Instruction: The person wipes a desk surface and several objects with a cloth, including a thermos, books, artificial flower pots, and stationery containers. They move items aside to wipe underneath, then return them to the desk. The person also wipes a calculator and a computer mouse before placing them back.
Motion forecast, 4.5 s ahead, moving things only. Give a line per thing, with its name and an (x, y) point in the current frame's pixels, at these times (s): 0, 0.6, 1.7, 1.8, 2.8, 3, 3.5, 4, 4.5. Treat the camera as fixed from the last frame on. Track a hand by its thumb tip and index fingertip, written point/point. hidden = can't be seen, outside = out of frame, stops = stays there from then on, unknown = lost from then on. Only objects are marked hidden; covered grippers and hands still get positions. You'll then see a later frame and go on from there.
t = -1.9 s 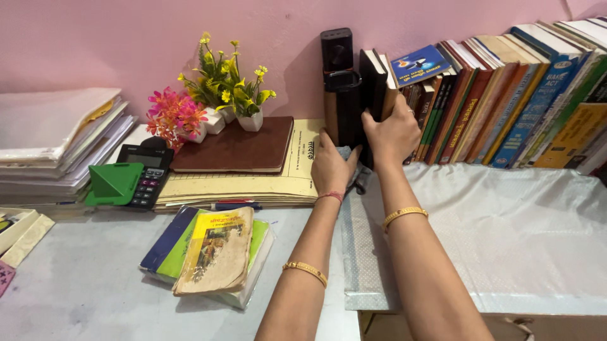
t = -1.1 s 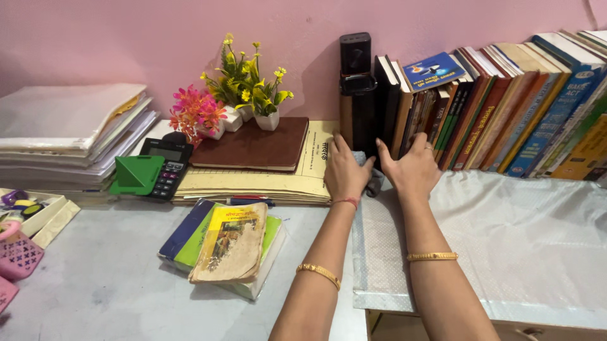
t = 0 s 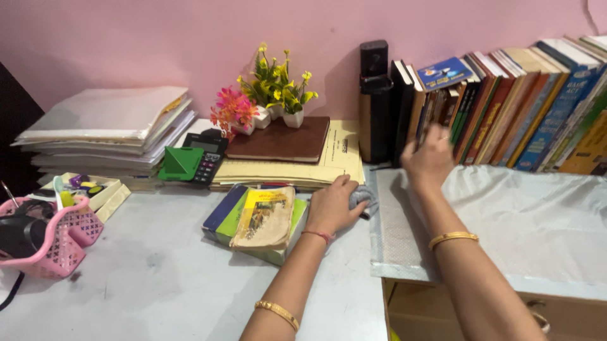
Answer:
grey patterned cloth: (363, 200) (365, 202) (367, 203) (366, 203) (280, 149) (258, 195) (329, 227) (336, 221) (304, 243)
small blue booklet: (444, 73) (435, 55) (425, 71) (425, 71) (432, 75) stops
worn yellow paperback: (264, 218) (264, 218) (264, 218) (264, 218) (264, 218) (270, 224) (297, 244) (313, 256) (327, 257)
left hand: (365, 205)/(356, 186) (368, 202)/(357, 188) (368, 202)/(357, 187) (368, 202)/(358, 188) (279, 168)/(264, 168) (271, 199)/(261, 186) (338, 250)/(337, 224) (345, 255)/(336, 223) (287, 221)/(305, 212)
right hand: (414, 142)/(427, 134) (446, 66)/(444, 73) (437, 86)/(434, 83) (439, 89)/(436, 86) (328, 197)/(326, 199) (287, 204)/(295, 203) (340, 224)/(323, 222) (353, 228)/(335, 221) (365, 219)/(345, 217)

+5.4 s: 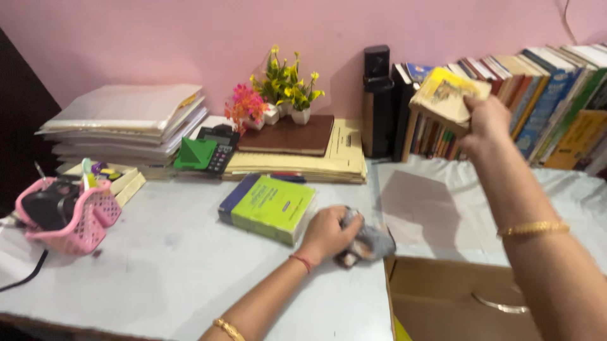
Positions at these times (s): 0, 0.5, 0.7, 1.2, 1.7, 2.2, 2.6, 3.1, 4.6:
grey patterned cloth: (367, 243) (372, 241) (371, 241) (371, 242) (370, 242) (368, 243) (330, 208) (310, 227) (299, 232)
worn yellow paperback: (450, 97) (424, 71) (422, 71) (424, 73) (421, 72) (420, 70) (429, 77) stops
thick green and blue book: (268, 207) (268, 207) (268, 207) (268, 207) (268, 207) (268, 207) (268, 207) (267, 211) (305, 251)
left hand: (360, 219)/(347, 229) (368, 223)/(348, 233) (367, 224)/(348, 233) (366, 225)/(346, 235) (366, 226)/(345, 234) (365, 225)/(344, 232) (325, 206)/(315, 183) (306, 256)/(287, 216) (297, 219)/(290, 203)
right hand: (472, 95)/(468, 92) (435, 84)/(431, 67) (445, 85)/(427, 75) (434, 93)/(431, 69) (438, 86)/(422, 72) (433, 93)/(421, 70) (371, 177)/(374, 165) (333, 197)/(327, 203) (330, 217)/(337, 208)

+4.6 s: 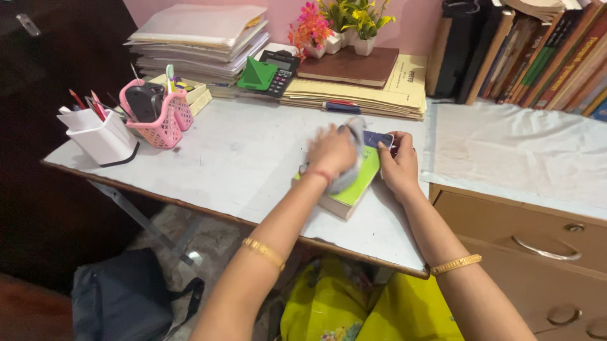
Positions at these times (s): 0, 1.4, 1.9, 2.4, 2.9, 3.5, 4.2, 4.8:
grey patterned cloth: (349, 156) (379, 182) (290, 173) (359, 162) (378, 155) (376, 158) (372, 164) (337, 166)
thick green and blue book: (353, 172) (333, 179) (346, 182) outside outside outside outside outside
left hand: (350, 143)/(344, 129) (372, 169)/(367, 139) (281, 148)/(285, 129) (382, 118)/(384, 104) (394, 130)/(394, 119) (395, 135)/(397, 126) (395, 138)/(396, 130) (348, 134)/(349, 126)
right hand: (382, 145)/(390, 138) (386, 154)/(362, 154) (374, 167)/(369, 171) outside outside outside (567, 9)/outside (359, 59)/(391, 33)

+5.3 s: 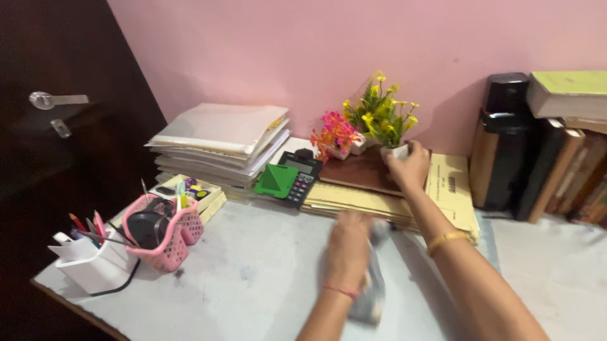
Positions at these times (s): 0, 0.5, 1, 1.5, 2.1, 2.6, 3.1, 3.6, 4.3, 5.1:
grey patterned cloth: (370, 279) (344, 212) (422, 287) (317, 175) (407, 275) (403, 273) (356, 249) (341, 256) (348, 210) (326, 188)
yellow daisy plant in white pot: (392, 132) (374, 210) (415, 192) (383, 200) (518, 93) (503, 87) stops
pink flowers in white pot: (337, 135) (337, 135) (337, 135) (337, 135) (337, 135) (337, 135) (337, 135) (325, 134) (413, 175) (384, 196)
left hand: (366, 223)/(369, 219) (333, 201)/(334, 198) (435, 271)/(410, 201) (307, 192)/(303, 182) (384, 235)/(384, 232) (384, 237)/(383, 233) (340, 216)/(333, 214) (335, 225)/(329, 222) (346, 209)/(339, 213) (323, 150)/(318, 148)
right hand: (386, 154)/(405, 142) (372, 238)/(374, 212) (404, 217)/(399, 210) (406, 231)/(396, 212) (485, 114)/(517, 109) (479, 124)/(532, 96) (387, 162)/(403, 147) (328, 151)/(339, 121) (398, 184)/(398, 180) (368, 212)/(380, 196)

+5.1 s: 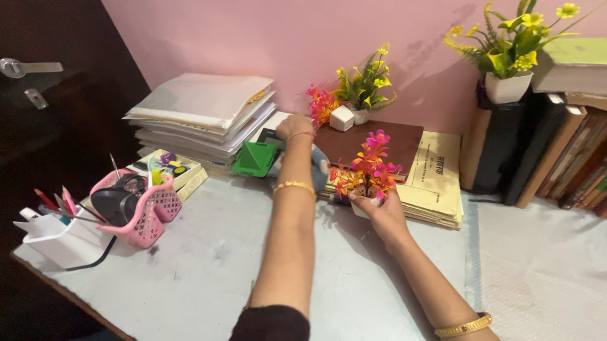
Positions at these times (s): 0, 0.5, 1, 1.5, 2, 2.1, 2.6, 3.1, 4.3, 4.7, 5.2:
grey patterned cloth: (313, 169) (336, 230) (339, 254) (347, 198) (368, 192) (377, 194) (351, 239) (347, 239) (385, 238) (387, 237) (361, 217)
pink flowers in white pot: (370, 178) (373, 173) (380, 177) (389, 176) (388, 173) (386, 172) (381, 177) (384, 176) outside outside outside
left hand: (310, 127)/(305, 125) (347, 155)/(345, 148) (376, 191)/(364, 182) (349, 183)/(327, 174) (384, 212)/(372, 185) (384, 212)/(377, 188) (358, 190)/(347, 182) (359, 186)/(342, 179) (382, 228)/(389, 217) (383, 229)/(390, 218) (356, 208)/(355, 200)
right hand: (352, 196)/(366, 178) (354, 193)/(365, 175) (356, 201)/(368, 178) (367, 191)/(378, 174) (370, 200)/(379, 175) (371, 198)/(379, 178) (364, 195)/(381, 177) (365, 198)/(379, 184) outside outside (561, 87)/outside

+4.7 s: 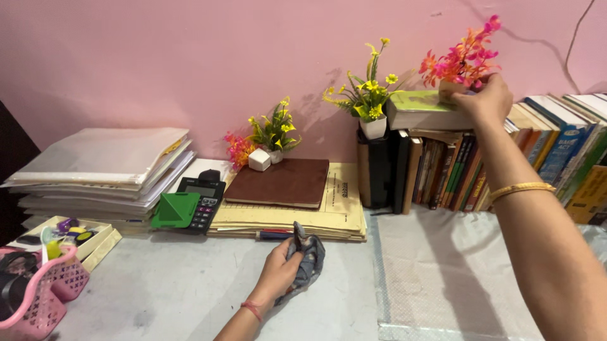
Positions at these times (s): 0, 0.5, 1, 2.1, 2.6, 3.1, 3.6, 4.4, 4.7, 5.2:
grey patterned cloth: (305, 259) (282, 245) (253, 233) (266, 221) (312, 272) (312, 267) (311, 264) (276, 253) (251, 253) (242, 254)
leafy yellow plant in white pot: (275, 133) (275, 133) (269, 129) (309, 239) (366, 230) (499, 146) (545, 72) (508, 86) hidden hidden
left hand: (301, 253)/(306, 241) (275, 238)/(275, 231) (250, 232)/(242, 230) (238, 232)/(248, 221) (308, 285)/(309, 287) (307, 280)/(308, 281) (307, 283)/(308, 281) (266, 264)/(265, 265) (242, 256)/(240, 259) (240, 260)/(236, 261)
right hand: (451, 96)/(479, 83) (398, 127)/(444, 106) (263, 144)/(297, 141) (326, 243)/(320, 232) (372, 233)/(370, 229) (482, 183)/(498, 168) (519, 98)/(581, 81) (362, 196)/(369, 189) (251, 192)/(256, 168) (240, 178)/(250, 159)

